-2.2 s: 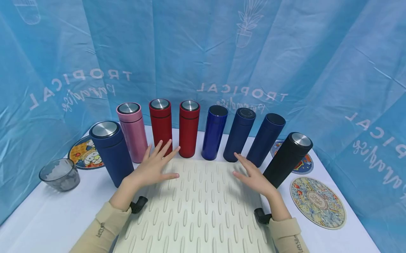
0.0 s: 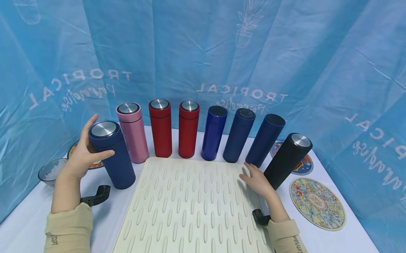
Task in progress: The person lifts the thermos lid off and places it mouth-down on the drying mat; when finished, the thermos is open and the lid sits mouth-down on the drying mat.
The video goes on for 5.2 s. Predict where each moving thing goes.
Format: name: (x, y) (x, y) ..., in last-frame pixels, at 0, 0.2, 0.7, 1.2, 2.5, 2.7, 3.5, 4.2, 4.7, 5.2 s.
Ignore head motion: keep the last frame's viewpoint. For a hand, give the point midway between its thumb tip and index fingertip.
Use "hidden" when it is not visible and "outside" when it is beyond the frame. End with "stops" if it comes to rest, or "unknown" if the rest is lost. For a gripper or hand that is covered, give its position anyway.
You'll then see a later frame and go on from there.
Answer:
navy blue thermos body: (117, 162) (117, 162) (117, 162) (117, 159) (163, 147) (159, 152) (169, 161) (177, 164) stops
navy blue thermos lid with steel top: (105, 132) (105, 132) (104, 132) (104, 128) (184, 140) (194, 146) (209, 164) (219, 167) stops
left hand: (103, 133) (108, 139) (112, 147) (115, 145) (169, 145) (176, 149) (190, 162) (192, 165) stops

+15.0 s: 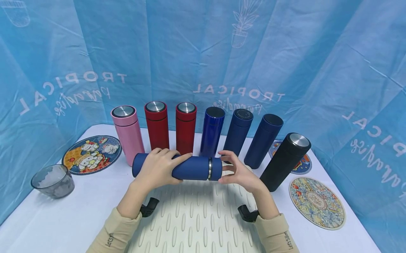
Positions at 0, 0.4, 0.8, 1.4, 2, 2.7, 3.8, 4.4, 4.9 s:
navy blue thermos body: (171, 167) (171, 167) (172, 167) (173, 167) (172, 163) (174, 156) (114, 164) (112, 167) (112, 167)
left hand: (183, 168) (183, 168) (184, 169) (183, 167) (181, 162) (169, 157) (111, 155) (109, 157) (108, 158)

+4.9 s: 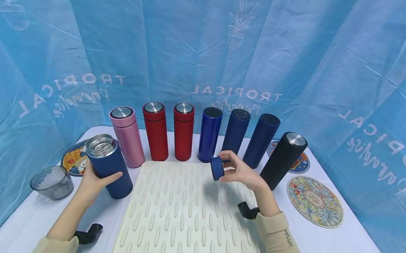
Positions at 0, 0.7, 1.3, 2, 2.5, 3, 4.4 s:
navy blue thermos lid with steel top: (217, 169) (188, 161) (166, 165) (156, 169) (154, 173) stops
right hand: (214, 166) (181, 159) (159, 163) (150, 168) (149, 171) (151, 164) (199, 159)

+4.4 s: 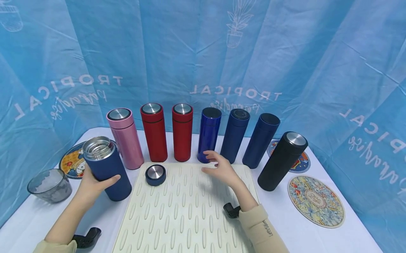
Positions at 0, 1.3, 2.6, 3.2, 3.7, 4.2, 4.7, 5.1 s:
left hand: (106, 162) (104, 160) (122, 138) (143, 131) (137, 132) (126, 133) (121, 134) (124, 135)
right hand: (198, 160) (233, 164) unknown

